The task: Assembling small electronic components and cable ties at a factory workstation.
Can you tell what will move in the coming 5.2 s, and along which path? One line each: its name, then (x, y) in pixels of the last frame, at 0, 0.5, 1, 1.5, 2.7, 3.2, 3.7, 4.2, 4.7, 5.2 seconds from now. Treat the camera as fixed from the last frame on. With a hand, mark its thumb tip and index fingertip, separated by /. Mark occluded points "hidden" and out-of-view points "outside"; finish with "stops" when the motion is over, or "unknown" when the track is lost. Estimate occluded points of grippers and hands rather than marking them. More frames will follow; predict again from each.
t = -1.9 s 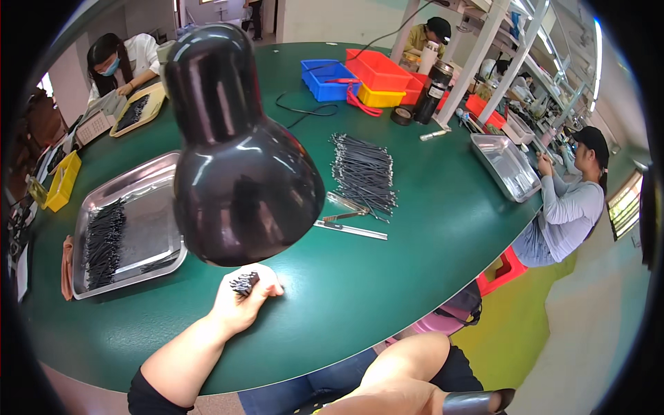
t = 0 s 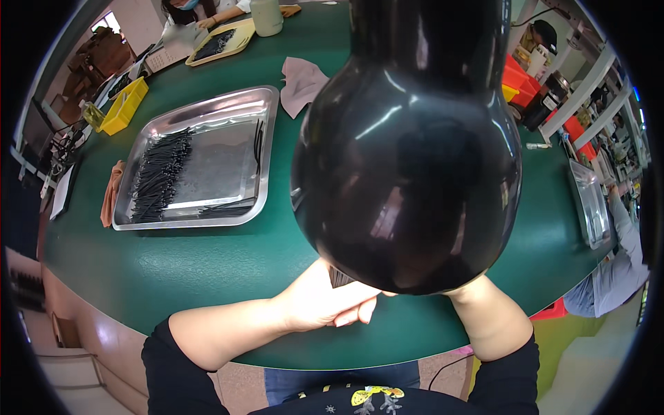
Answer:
bundle of short black wires: (340, 277) (337, 296) (335, 300) (332, 306) hidden (330, 314) (330, 317) (333, 316) (327, 309) (330, 307)
left hand: (379, 281)/(389, 293) (360, 268)/(368, 269) (361, 280)/(371, 276) (363, 281)/(378, 262) (364, 300)/(374, 270) (359, 292)/(373, 273) (356, 292)/(371, 284) (363, 283)/(373, 287) (351, 264)/(370, 268) (362, 279)/(376, 262)
right hand: (382, 265)/(381, 213) (384, 278)/(380, 221) (378, 287)/(369, 223) (380, 278)/(382, 198) (384, 273)/(384, 186) (392, 275)/(391, 192) (395, 284)/(380, 233) (406, 235)/(402, 190) (408, 214)/(401, 184) (412, 249)/(398, 189)

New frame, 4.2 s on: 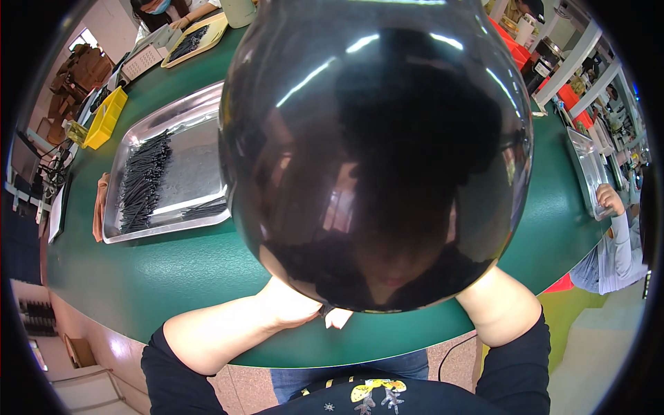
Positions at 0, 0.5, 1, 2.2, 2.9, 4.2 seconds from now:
bundle of short black wires: (325, 309) (317, 302) (322, 300) (326, 263) (326, 285) (326, 294)
left hand: (354, 272)/(366, 274) (339, 252)/(362, 254) (353, 267)/(368, 246) (364, 263)/(365, 273) (351, 257)/(356, 258) (355, 261)/(358, 264)
right hand: (397, 215)/(388, 165) (398, 192)/(387, 160) (405, 229)/(385, 165) (361, 241)/(348, 218) (392, 219)/(384, 182) (401, 225)/(401, 182)

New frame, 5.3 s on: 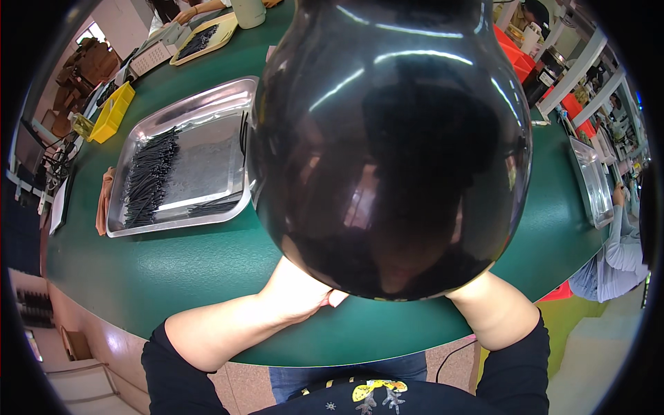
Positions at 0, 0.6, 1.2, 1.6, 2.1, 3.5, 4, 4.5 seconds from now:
left hand: (352, 278)/(359, 262) (356, 274)/(359, 275) (350, 267)/(361, 270) (357, 265)/(368, 261) (363, 269)/(363, 276) (354, 265)/(364, 252) (352, 263)/(365, 258) (352, 254)/(370, 259)
right hand: (382, 248)/(385, 195) (396, 240)/(392, 222) (389, 252)/(376, 201) (395, 238)/(391, 195) (398, 232)/(388, 188) (383, 234)/(386, 171) (403, 239)/(387, 164) (374, 254)/(373, 174)

